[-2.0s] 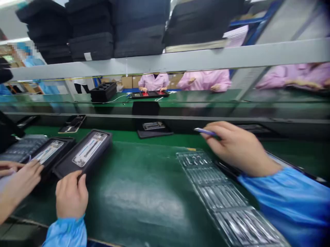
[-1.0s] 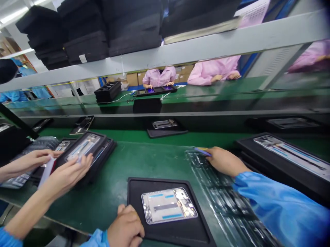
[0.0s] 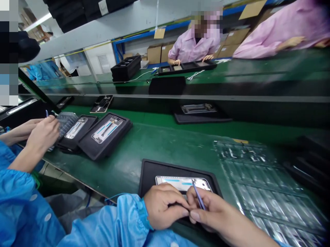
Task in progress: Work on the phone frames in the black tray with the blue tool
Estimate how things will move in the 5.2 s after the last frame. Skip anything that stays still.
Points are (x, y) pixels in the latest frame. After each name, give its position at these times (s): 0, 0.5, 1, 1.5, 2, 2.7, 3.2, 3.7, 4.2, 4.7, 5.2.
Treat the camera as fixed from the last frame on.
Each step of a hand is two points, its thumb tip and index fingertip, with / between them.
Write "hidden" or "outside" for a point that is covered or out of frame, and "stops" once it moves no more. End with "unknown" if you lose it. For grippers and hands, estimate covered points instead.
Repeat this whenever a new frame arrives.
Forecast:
blue pry tool: (199, 196) (195, 198) (191, 196) (188, 198) (188, 195) (185, 192) (185, 196) (184, 198) (214, 193) (191, 196) (188, 202)
left hand: (192, 214)/(190, 209) (185, 193)/(187, 193) (180, 205)/(179, 188) stops
right hand: (185, 207)/(190, 207) (195, 195)/(186, 190) (198, 191)/(187, 186) (195, 190)/(187, 187) (193, 191)/(187, 188) (188, 188)/(185, 187) (190, 193)/(187, 190) (192, 196)/(186, 190) (201, 193)/(195, 185) (192, 191)/(186, 188) (189, 191)/(187, 189)

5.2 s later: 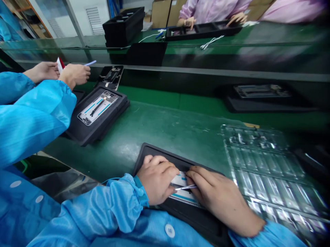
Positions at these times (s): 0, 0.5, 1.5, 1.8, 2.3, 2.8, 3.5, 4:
blue pry tool: (187, 187) (187, 189) (187, 185) (186, 185) (187, 184) (185, 188) (183, 181) (254, 187)
left hand: (178, 190)/(179, 174) (178, 188)/(180, 174) (179, 191)/(179, 174) (178, 190)/(179, 174) (179, 191)/(179, 173) (180, 171)/(167, 172) (179, 191)/(179, 174) (179, 192)/(179, 174)
right hand: (189, 177)/(186, 174) (192, 180)/(186, 175) (190, 176)/(186, 172) (193, 177)/(185, 174) (192, 177)/(187, 173) (195, 182)/(187, 176) (192, 177)/(185, 174) (226, 180)/(212, 172)

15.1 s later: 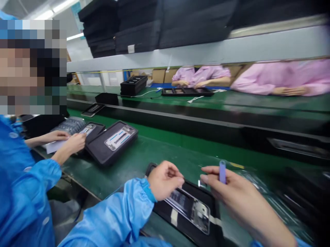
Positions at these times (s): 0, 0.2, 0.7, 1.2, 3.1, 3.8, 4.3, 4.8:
blue pry tool: (222, 172) (198, 181) (200, 246) (202, 212) (181, 176) (205, 189) (195, 229) (206, 213)
taped black tray with phone frame: (185, 207) (185, 207) (185, 207) (185, 207) (168, 196) (169, 199) (171, 206) (178, 197)
left hand: (179, 178)/(175, 172) (185, 189)/(174, 181) (193, 209)/(182, 201) (181, 209)/(178, 186) outside/(195, 241) (139, 190)/(136, 180) (151, 172)/(155, 167) (155, 185)/(158, 177)
right hand: (197, 177)/(194, 169) (181, 181)/(180, 173) (203, 233)/(184, 218) (203, 201)/(197, 198) (177, 176)/(174, 177) (199, 187)/(196, 187) (195, 229)/(187, 226) (197, 211)/(197, 218)

